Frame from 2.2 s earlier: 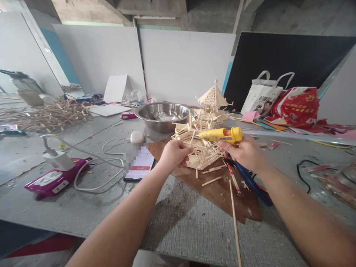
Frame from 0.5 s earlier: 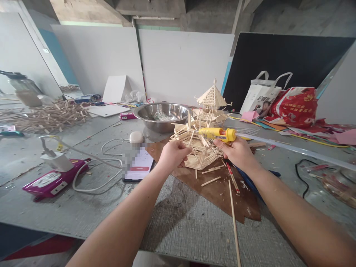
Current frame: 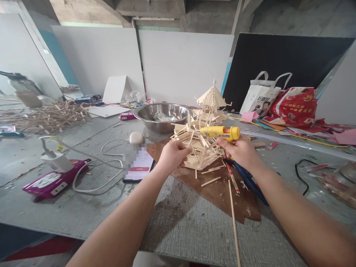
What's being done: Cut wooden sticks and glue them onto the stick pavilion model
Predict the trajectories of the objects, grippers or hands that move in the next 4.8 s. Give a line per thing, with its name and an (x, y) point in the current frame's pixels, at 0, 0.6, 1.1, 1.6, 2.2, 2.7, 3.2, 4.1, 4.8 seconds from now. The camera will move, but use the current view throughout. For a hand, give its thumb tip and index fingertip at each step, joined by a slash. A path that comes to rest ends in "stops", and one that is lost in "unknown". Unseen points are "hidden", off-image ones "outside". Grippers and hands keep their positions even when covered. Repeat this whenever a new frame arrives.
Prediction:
yellow hot glue gun: (223, 133) (235, 125) (242, 121) (241, 123) (238, 127) (241, 139) stops
short wooden stick: (191, 139) (189, 145) (202, 158) (189, 142) (190, 142) (191, 145) (192, 143) stops
left hand: (192, 149)/(186, 153) (203, 162)/(193, 172) (201, 166)/(198, 176) (190, 152)/(185, 161) (184, 151)/(181, 155) (189, 155)/(187, 161) (191, 155)/(188, 163) (189, 152)/(187, 156) (190, 151)/(186, 157)
right hand: (219, 140)/(220, 146) (231, 131)/(227, 136) (238, 128)/(232, 135) (237, 129)/(232, 134) (235, 131)/(230, 133) (239, 143)/(234, 148) (241, 145)/(237, 150) (240, 146)/(235, 148) (240, 146)/(234, 148)

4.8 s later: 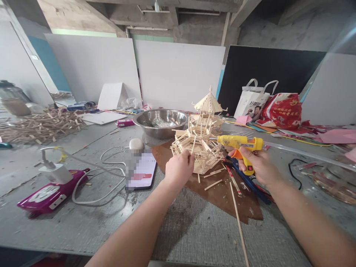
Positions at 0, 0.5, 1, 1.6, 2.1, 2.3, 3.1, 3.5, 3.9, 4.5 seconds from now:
yellow hot glue gun: (241, 144) (222, 136) (221, 138) (222, 139) (239, 134) (248, 140) (246, 148) (244, 149) stops
left hand: (193, 155)/(189, 161) (194, 156)/(189, 163) (193, 156)/(189, 163) (194, 156)/(189, 162) (209, 181)/(204, 183) (217, 184)/(216, 181) (214, 179)/(216, 169) (217, 181)/(218, 166) (209, 174)/(203, 172) (214, 181)/(210, 174)
right hand: (240, 149)/(235, 151) (219, 143)/(218, 148) (218, 144)/(217, 148) (219, 144)/(217, 148) (237, 138)/(233, 141) (246, 145)/(241, 149) (245, 153)/(239, 155) (244, 154)/(239, 156) stops

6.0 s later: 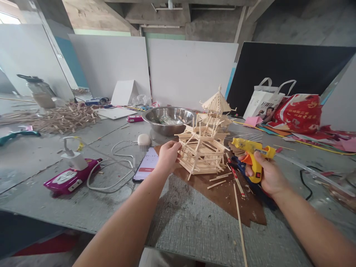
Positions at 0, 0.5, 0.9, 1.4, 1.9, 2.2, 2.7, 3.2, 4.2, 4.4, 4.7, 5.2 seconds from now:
yellow hot glue gun: (253, 150) (253, 149) (255, 148) (255, 148) (255, 148) (255, 148) (255, 148) (255, 148) (258, 147) (259, 147) (262, 145) (263, 144)
wooden stick pavilion model: (202, 148) (204, 148) (213, 150) stops
left hand: (181, 144)/(181, 147) (183, 145)/(183, 146) (192, 152)/(193, 155) (194, 151)/(193, 150) (196, 152)/(195, 152) (195, 152)/(195, 151) (195, 153)/(196, 147) (195, 153)/(196, 146) (195, 154)/(196, 148) (195, 154)/(196, 148) (192, 153)/(193, 145) (191, 154)/(192, 155)
right hand: (255, 153)/(247, 153) (256, 152)/(247, 153) (259, 150)/(249, 151) (258, 149)/(248, 151) (258, 149)/(248, 151) (258, 149)/(247, 151) (257, 149)/(247, 151) (257, 149)/(247, 151) (261, 148)/(251, 149) (261, 148)/(252, 149) (264, 147)/(254, 147) (267, 146)/(258, 145)

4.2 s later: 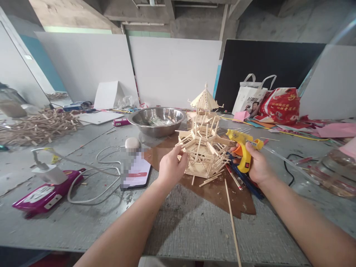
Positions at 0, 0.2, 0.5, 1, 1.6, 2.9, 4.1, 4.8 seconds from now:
left hand: (184, 155)/(186, 149) (184, 155)/(186, 149) (182, 154)/(183, 146) (181, 155)/(182, 156) (191, 163)/(186, 175) (196, 179)/(201, 174) (187, 164)/(182, 172) (190, 159)/(186, 167)
right hand: (246, 143)/(238, 145) (247, 143)/(239, 144) (249, 142)/(241, 142) (252, 141)/(244, 140) (251, 141)/(242, 141) (251, 141)/(242, 139) (249, 142)/(238, 139) (248, 142)/(239, 139)

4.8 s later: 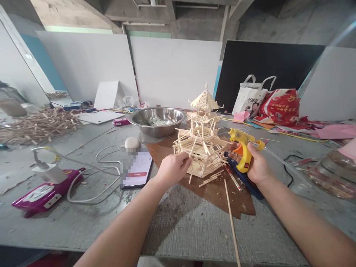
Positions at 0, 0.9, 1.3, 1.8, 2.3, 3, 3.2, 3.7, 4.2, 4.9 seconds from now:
yellow hot glue gun: (246, 142) (245, 142) (244, 142) (244, 142) (244, 142) (244, 142) (245, 142) (244, 142) (237, 148) (239, 145)
wooden stick pavilion model: (201, 148) (201, 148) (201, 148) (201, 148) (201, 148) (201, 148) (201, 148) (199, 145) (196, 144) (196, 144)
left hand: (190, 159)/(186, 167) (188, 156)/(186, 164) (188, 157)/(186, 163) (189, 156)/(185, 164) (189, 156)/(185, 164) (190, 156)/(186, 161) (188, 157)/(185, 162) (199, 179)/(205, 178) (193, 169)/(187, 177) (211, 186)/(206, 183)
right hand: (248, 143)/(238, 140) (247, 143)/(237, 142) (247, 143)/(237, 143) (247, 143)/(237, 144) (247, 144)/(237, 143) (247, 144)/(237, 143) (247, 143)/(236, 143) (247, 144)/(236, 142) (240, 150)/(229, 149) (243, 148)/(232, 149)

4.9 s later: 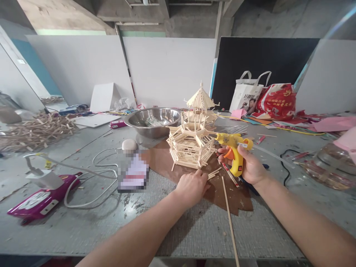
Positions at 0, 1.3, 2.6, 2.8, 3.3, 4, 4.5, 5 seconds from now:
yellow hot glue gun: (234, 143) (235, 144) (212, 133) (211, 133) (210, 134) (212, 132) stops
left hand: (209, 185)/(204, 182) (184, 171)/(185, 177) (183, 152)/(183, 164) (183, 152)/(183, 162) stops
right hand: (238, 146)/(228, 147) (236, 147)/(229, 148) (208, 140)/(210, 140) (208, 140)/(209, 140) (207, 141)/(208, 140) (209, 139)/(210, 144) stops

